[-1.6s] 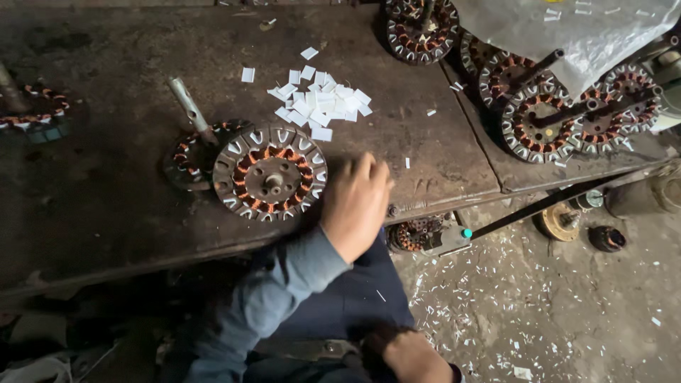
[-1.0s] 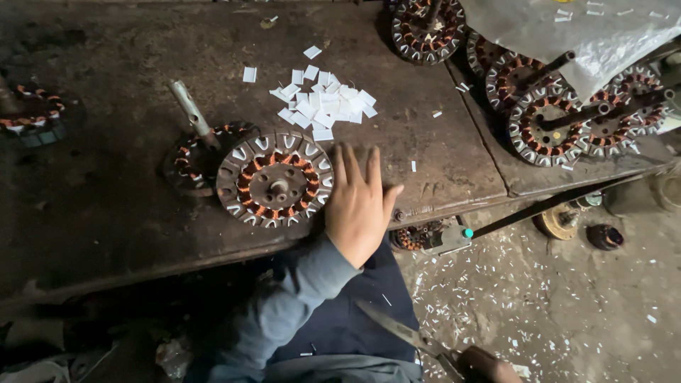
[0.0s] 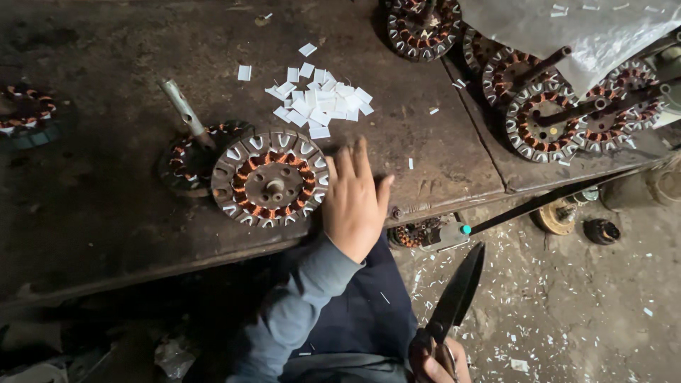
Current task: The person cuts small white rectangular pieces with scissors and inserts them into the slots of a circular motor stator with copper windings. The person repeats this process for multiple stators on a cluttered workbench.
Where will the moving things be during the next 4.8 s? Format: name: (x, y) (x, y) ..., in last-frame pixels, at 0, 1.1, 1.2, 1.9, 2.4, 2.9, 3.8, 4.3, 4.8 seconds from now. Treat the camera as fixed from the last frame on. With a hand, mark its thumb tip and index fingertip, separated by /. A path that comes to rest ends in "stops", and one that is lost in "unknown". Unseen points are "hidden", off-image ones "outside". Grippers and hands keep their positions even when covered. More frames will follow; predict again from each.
large metal scissors: (438, 328) (406, 298) (401, 290) (389, 271) (386, 275) (377, 285) (326, 338) stops
small white insulation piece: hidden (379, 210) (376, 223) (374, 236) (361, 243) (326, 242) (322, 253) (286, 247) hidden
left hand: (393, 176)/(358, 137) (369, 217)/(376, 207) (380, 230)/(383, 218) (360, 244)/(359, 230) (353, 247)/(352, 239) (322, 256)/(316, 241) (309, 261)/(307, 259) (285, 250)/(272, 258) (237, 217)/(211, 197)
right hand: (429, 362)/(425, 356) (387, 342)/(391, 299) (382, 333)/(393, 284) (366, 300)/(390, 283) (380, 304)/(391, 297) (388, 321)/(392, 316) (334, 261)/(330, 256) (295, 259)/(291, 244) (238, 183)/(230, 169)

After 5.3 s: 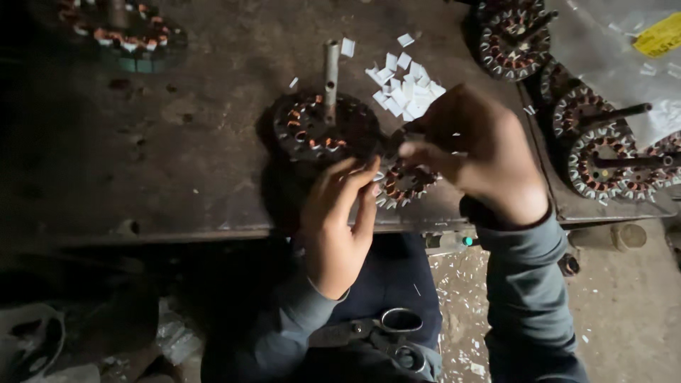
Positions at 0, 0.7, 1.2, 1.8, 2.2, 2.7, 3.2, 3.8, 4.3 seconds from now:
copper-wound stator with shaft: (406, 172) (413, 166) (438, 214) (406, 175) (378, 167) (365, 160) stops
large metal scissors: (362, 330) (362, 330) (362, 330) (362, 330) (362, 330) (362, 330) (362, 330) (366, 330) (405, 288)
small white insulation piece: hidden (421, 136) (464, 206) (454, 167) hidden hidden hidden hidden hidden
small white insulation piece: hidden hidden hidden hidden (449, 107) (460, 129) (427, 282) (368, 248) (397, 256)
left hand: (374, 187)/(373, 165) (425, 152)/(415, 126) (460, 224)/(465, 193) (443, 182)/(445, 146) (439, 152)/(436, 120) (452, 224)/(459, 204) (433, 280)/(436, 268) (363, 259)/(363, 248) (395, 268)/(395, 252)
right hand: (403, 152)/(422, 128) (433, 144)/(435, 125) (465, 223)/(495, 209) (456, 187)/(455, 165) (458, 125)/(468, 105) (462, 137)/(471, 140) (426, 312)/(442, 290) (413, 354)/(389, 337) (396, 347)/(403, 305)

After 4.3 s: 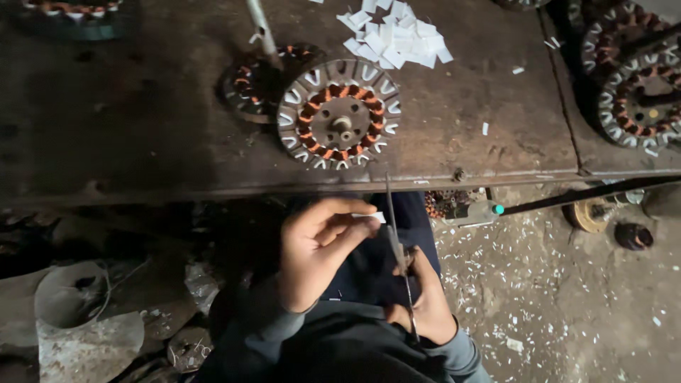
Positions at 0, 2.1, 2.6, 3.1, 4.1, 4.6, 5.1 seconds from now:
copper-wound stator with shaft: (339, 115) (339, 115) (339, 115) (339, 115) (325, 120) (342, 100) hidden
small white insulation piece: (370, 217) hidden hidden (392, 210) hidden hidden hidden
right hand: (384, 313)/(399, 271) (423, 261)/(418, 262) (405, 259)/(404, 266) (404, 231)/(411, 227) (389, 88)/(406, 63) (348, 83)/(365, 44) (319, 81)/(329, 46)

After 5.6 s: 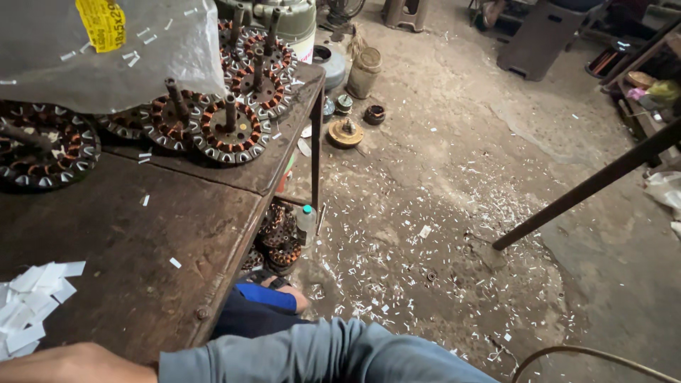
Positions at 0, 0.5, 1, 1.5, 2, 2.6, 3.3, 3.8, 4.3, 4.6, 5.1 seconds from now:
copper-wound stator with shaft: hidden hidden hidden outside outside (131, 141) (116, 132) (108, 152) stops
left hand: (120, 329)/(93, 309) (133, 314)/(109, 291) (139, 315)/(116, 291) outside outside (115, 121)/(108, 109) (128, 136)/(73, 84) outside outside outside outside
right hand: outside/(12, 373) (70, 382)/(52, 367) (122, 375)/(106, 355) outside/(166, 369) outside/(220, 378) (265, 351)/(268, 348) (247, 360)/(256, 353) outside outside outside outside

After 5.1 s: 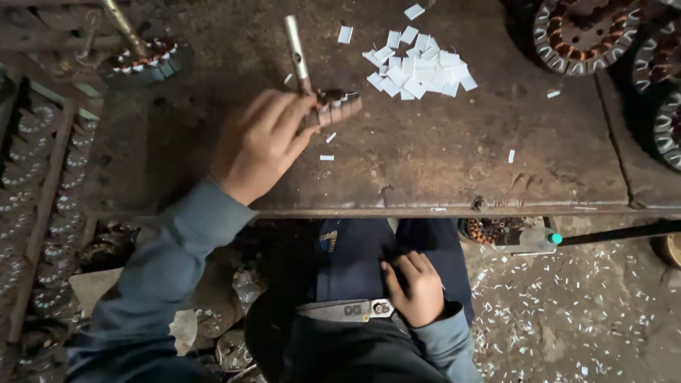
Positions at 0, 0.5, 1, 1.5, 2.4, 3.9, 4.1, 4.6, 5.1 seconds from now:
copper-wound stator with shaft: (319, 112) (321, 139) (325, 134) (302, 126) stops
large metal scissors: (378, 309) (378, 309) (378, 309) (402, 314) (458, 225) (461, 149) stops
small white insulation piece: hidden hidden hidden hidden (419, 129) (440, 129) (426, 119) (395, 128) (288, 99)
left hand: (312, 128)/(308, 97) (315, 131)/(302, 130) (331, 139)/(300, 79) (433, 81)/(439, 67) (413, 140)/(419, 121) (413, 135)/(422, 117) (406, 131)/(413, 111) (391, 146)/(370, 143) (265, 120)/(223, 78)
right hand: (387, 265)/(394, 267) (387, 268)/(393, 270) (408, 315)/(412, 307) (447, 359)/(442, 328) (415, 268)/(445, 241) (450, 152)/(457, 133) (437, 135)/(443, 116) (395, 140)/(403, 117) (298, 108)/(295, 95)

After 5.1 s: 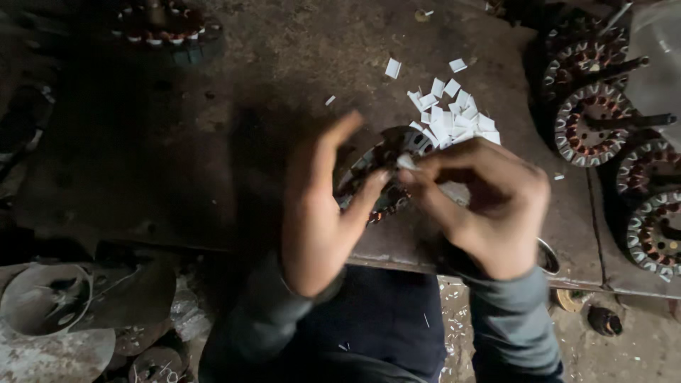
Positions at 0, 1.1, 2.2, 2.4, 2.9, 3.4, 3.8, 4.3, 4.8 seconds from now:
copper-wound stator with shaft: (378, 176) (420, 196) (419, 198) (402, 207) (408, 226) (417, 241) (400, 207) (411, 215) (395, 216)
small white insulation piece: (406, 162) (446, 200) (433, 214) (430, 216) (427, 217) (442, 225) hidden hidden hidden
left hand: (377, 177)/(353, 124) (412, 222)/(439, 174) (407, 225)/(435, 180) (412, 232)/(417, 190) (422, 238)/(416, 208) (429, 254)/(430, 218) (430, 254)/(430, 192) outside outside
right hand: (414, 173)/(420, 163) (434, 220)/(451, 204) (447, 220)/(449, 207) (414, 241)/(448, 208) (432, 226)/(447, 212) (446, 241)/(459, 222) (440, 210)/(448, 188) (461, 225)/(471, 196) (407, 233)/(447, 183)

